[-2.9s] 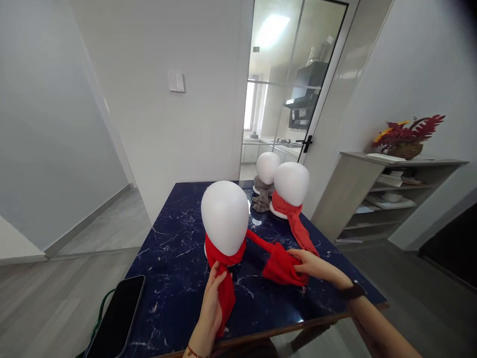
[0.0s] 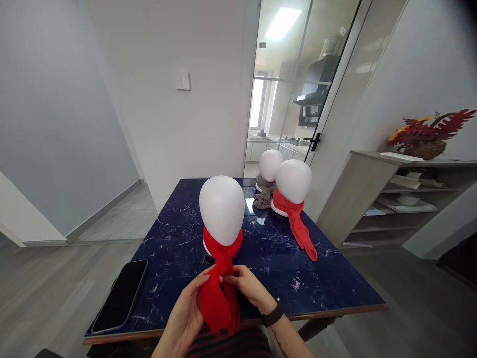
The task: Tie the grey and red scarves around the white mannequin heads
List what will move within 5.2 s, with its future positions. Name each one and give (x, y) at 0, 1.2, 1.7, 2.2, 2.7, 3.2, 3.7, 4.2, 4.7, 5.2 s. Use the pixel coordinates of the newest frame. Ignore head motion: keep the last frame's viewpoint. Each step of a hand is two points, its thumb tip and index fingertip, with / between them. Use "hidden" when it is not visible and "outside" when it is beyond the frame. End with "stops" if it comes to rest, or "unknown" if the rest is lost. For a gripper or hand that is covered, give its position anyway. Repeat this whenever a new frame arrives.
bright red scarf: (221, 276) (223, 275) (221, 275) (221, 276) (225, 256) (224, 266) (222, 267) (225, 276) (226, 275) (225, 280)
left hand: (211, 278)/(215, 264) (221, 251)/(224, 250) (216, 252)/(217, 244) (214, 260)/(221, 255) (225, 278)/(232, 266) (222, 266)/(216, 258) (221, 260)/(221, 264) (223, 255)/(224, 256) (222, 254)/(224, 260) (226, 266)/(229, 259)
right hand: (222, 277)/(220, 277) (227, 257)/(229, 250) (226, 259)/(226, 252) (224, 255)/(224, 253) (235, 266)/(227, 259) (247, 236)/(249, 233) (256, 225)/(257, 225) (239, 319)/(233, 310) (231, 258)/(225, 261) (221, 291)/(218, 284)

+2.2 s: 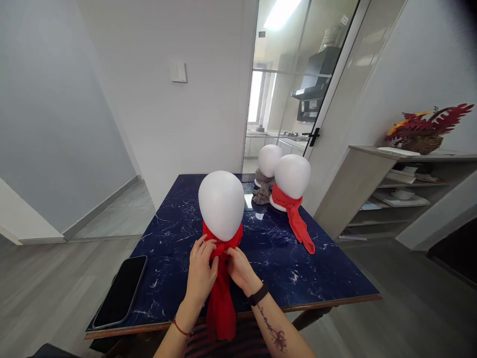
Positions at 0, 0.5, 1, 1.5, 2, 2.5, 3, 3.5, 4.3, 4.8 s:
white mannequin head: (221, 206) (221, 206) (221, 206) (221, 206) (221, 206) (221, 206) (221, 206) (221, 206) (276, 212) (379, 235)
bright red scarf: (221, 271) (225, 251) (224, 261) (222, 261) (225, 270) (226, 269) (225, 274) (226, 274) (260, 278) (375, 305)
left hand: (214, 255)/(221, 250) (225, 272)/(232, 260) (222, 261)/(216, 253) (220, 254)/(221, 259) (222, 250)/(224, 251) (222, 249)/(224, 255) (226, 261)/(229, 254) (215, 264)/(212, 253) (248, 245)/(245, 233) (334, 280)/(333, 256)
right hand: (224, 250)/(223, 248) (235, 261)/(227, 254) (247, 231)/(248, 228) (256, 220)/(257, 220) (239, 312)/(233, 303) (231, 253)/(225, 256) (222, 285)/(219, 278) (250, 241)/(247, 233) (284, 231)/(278, 224) (380, 259)/(368, 253)

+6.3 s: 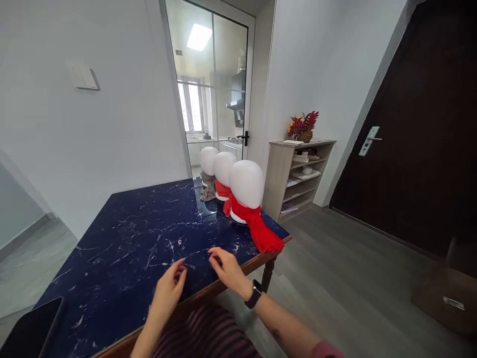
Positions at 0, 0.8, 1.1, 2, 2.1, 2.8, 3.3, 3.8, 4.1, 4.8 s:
left hand: (186, 270)/(186, 260) (150, 293)/(156, 285) stops
right hand: (213, 257)/(208, 252) (165, 285)/(161, 278) stops

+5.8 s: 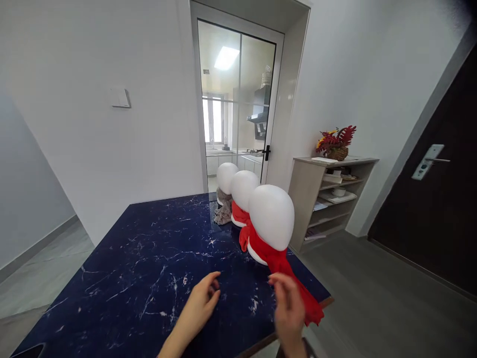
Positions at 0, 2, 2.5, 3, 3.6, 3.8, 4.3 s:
white mannequin head: (271, 219) (171, 209) stops
bright red scarf: (282, 271) (178, 259) (178, 258) stops
left hand: (218, 290)/(222, 275) (162, 242)/(160, 231) (163, 242)/(161, 232) (155, 259)/(159, 255) (163, 258)/(165, 251) (165, 256)/(166, 248) unknown
right hand: (277, 283)/(272, 277) (185, 224)/(183, 224) (189, 223)/(189, 221) (192, 244)/(193, 243) (189, 252)/(186, 246) (184, 254)/(180, 247) (187, 241)/(183, 238)

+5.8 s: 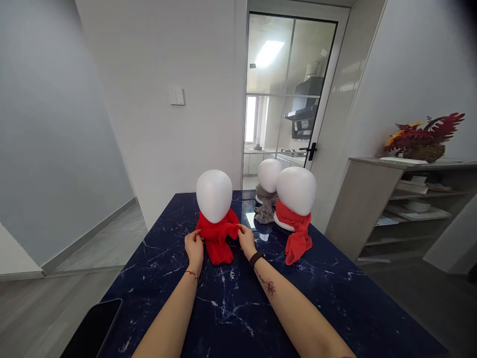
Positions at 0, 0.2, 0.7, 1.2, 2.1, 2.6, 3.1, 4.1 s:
white mannequin head: (214, 197) (214, 197) (214, 197) (214, 197) (214, 197) (214, 196) (216, 203) (216, 211)
bright red scarf: (218, 236) (218, 237) (216, 233) (215, 242) (223, 232) (220, 236) (222, 245) (220, 261)
right hand: (237, 229)/(233, 224) (229, 239)/(226, 228) (237, 228)/(234, 228) (250, 222)/(242, 221) (240, 219)/(232, 221) (230, 225)/(225, 222) (239, 228)/(235, 223) (228, 245)/(233, 233)

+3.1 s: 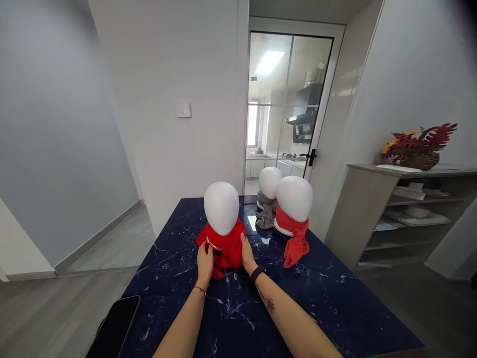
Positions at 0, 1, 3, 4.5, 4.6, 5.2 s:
white mannequin head: (221, 210) (221, 217) (225, 218) hidden (225, 219) (223, 219)
bright red scarf: (227, 249) (225, 263) (226, 320) (230, 279) (266, 285) (240, 274)
left hand: (210, 244)/(211, 239) (217, 254)/(216, 252) (217, 260)/(210, 247) unknown
right hand: (242, 233)/(238, 228) (232, 248)/(237, 238) (255, 291)/(249, 294) (251, 208)/(248, 213) (275, 221)/(272, 224) (240, 287)/(237, 263)

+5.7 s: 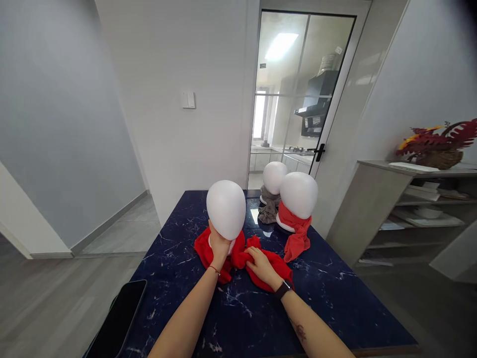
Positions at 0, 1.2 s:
bright red scarf: (243, 259) (219, 238)
right hand: (249, 259)/(243, 255) (226, 239)/(221, 231)

